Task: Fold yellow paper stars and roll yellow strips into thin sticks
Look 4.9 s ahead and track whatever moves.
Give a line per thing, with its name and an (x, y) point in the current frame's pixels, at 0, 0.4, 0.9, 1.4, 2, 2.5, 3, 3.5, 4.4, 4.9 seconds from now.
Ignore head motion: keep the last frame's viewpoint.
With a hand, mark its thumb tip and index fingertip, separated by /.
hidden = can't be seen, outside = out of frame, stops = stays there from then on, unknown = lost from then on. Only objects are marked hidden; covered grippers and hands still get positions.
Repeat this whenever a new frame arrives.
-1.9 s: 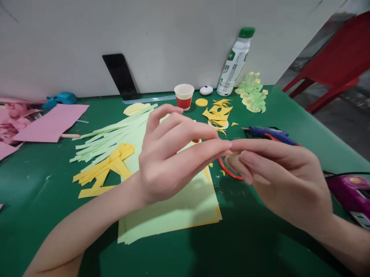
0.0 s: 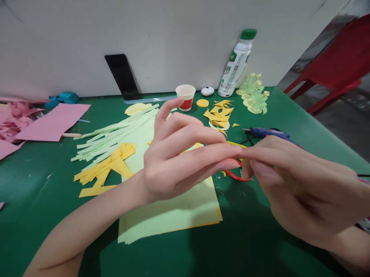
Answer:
left hand: (238, 159)/(236, 154) (226, 151)/(232, 156) (218, 135)/(220, 147) (218, 137)/(235, 149) (216, 139)/(236, 146) (233, 159)/(231, 147) (215, 140)/(220, 146) (225, 148)/(226, 154) (228, 150)/(227, 156) (231, 156)/(236, 160)
right hand: (258, 164)/(238, 168) (255, 161)/(233, 156) (241, 146)/(227, 147) (228, 148)/(220, 150) (225, 156)/(229, 155) (226, 142)/(228, 160) (234, 137)/(228, 160) (229, 139)/(239, 155) (235, 148)/(228, 152) (241, 146)/(250, 150)

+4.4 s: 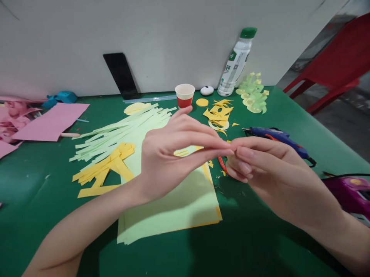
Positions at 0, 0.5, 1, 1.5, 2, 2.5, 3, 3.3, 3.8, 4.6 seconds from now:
left hand: (228, 149)/(227, 156) (231, 155)/(237, 160) (232, 165)/(244, 173) (224, 159)/(227, 170) (225, 152)/(233, 165) (225, 153)/(228, 163) (232, 148)/(220, 151) (237, 144)/(234, 138) (217, 143)/(230, 132) (106, 165)/(109, 163)
right hand: (235, 147)/(228, 151) (242, 145)/(251, 149) (247, 159)/(244, 148) (238, 160)/(243, 150) (244, 164)/(261, 155) (229, 161)/(238, 156) (279, 115)/(293, 102) (287, 109)/(300, 95) (275, 105)/(280, 121) (214, 149)/(232, 160)

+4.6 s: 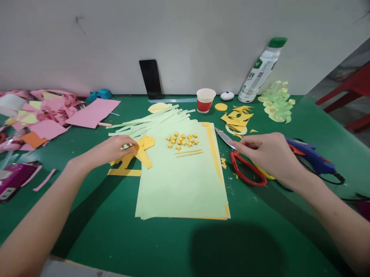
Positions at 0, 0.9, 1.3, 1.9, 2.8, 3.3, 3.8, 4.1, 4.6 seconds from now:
yellow paper strip: (138, 148) (132, 149) (169, 149) (235, 166) (237, 168) (231, 162) (233, 162) (226, 164) (225, 164)
left hand: (138, 148)/(139, 148) (132, 145)/(130, 146) (174, 138)/(171, 144) (209, 117)/(212, 129) (230, 147)/(236, 151) (230, 149)/(230, 153) (230, 146)/(232, 152) (231, 155)/(225, 158) (230, 164)/(220, 162)
right hand: (233, 143)/(248, 155) (238, 138)/(231, 133) (222, 151)/(216, 147) (226, 153)/(243, 171) (229, 151)/(249, 167) (228, 152)/(242, 165) (230, 151)/(236, 164) (227, 158)/(225, 162) (234, 161)/(229, 163)

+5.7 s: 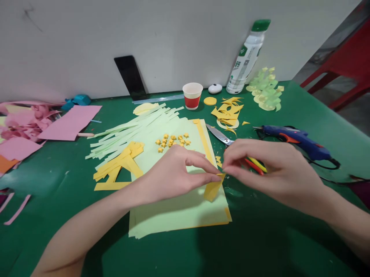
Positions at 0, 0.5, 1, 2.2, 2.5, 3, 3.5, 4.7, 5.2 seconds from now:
yellow paper strip: (214, 188) hidden (277, 209) (229, 196) (225, 208) (226, 192) (227, 191) (236, 179) (223, 133)
right hand: (225, 160)/(229, 171) (228, 194)/(220, 179) (216, 160)/(220, 175) (240, 162)/(243, 169) (235, 164)/(248, 180) (236, 168)/(241, 175) (247, 162)/(248, 171) (253, 156)/(252, 159) unknown

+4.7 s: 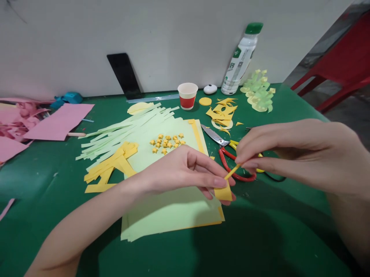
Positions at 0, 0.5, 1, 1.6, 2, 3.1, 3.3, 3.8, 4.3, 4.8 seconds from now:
yellow paper strip: (225, 182) (213, 135) (209, 129) (216, 148) (207, 148) (220, 150) (224, 147) (224, 143) (228, 142) (231, 157)
left hand: (230, 186)/(235, 187) (223, 147)/(220, 152) (223, 150)/(219, 150) (230, 163)/(236, 164) (225, 159)/(225, 160) (204, 136)/(193, 172) (202, 140)/(189, 169) (198, 135)/(194, 157) (206, 154)/(202, 131) (213, 162)/(213, 165)

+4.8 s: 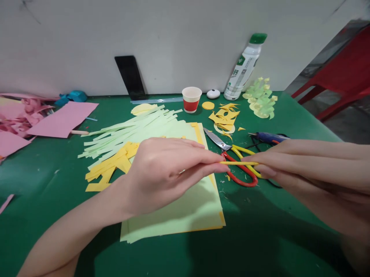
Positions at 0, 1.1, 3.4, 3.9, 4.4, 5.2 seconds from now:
yellow paper strip: (239, 163) (242, 155) (243, 174) (248, 174) (243, 170) (243, 170)
left hand: (223, 167)/(222, 170) (213, 151)/(213, 164) (231, 181)/(234, 182) (228, 174)/(223, 199) (226, 172)/(221, 190) (224, 171)/(224, 185)
right hand: (283, 178)/(248, 170) (265, 157)/(256, 158) unknown

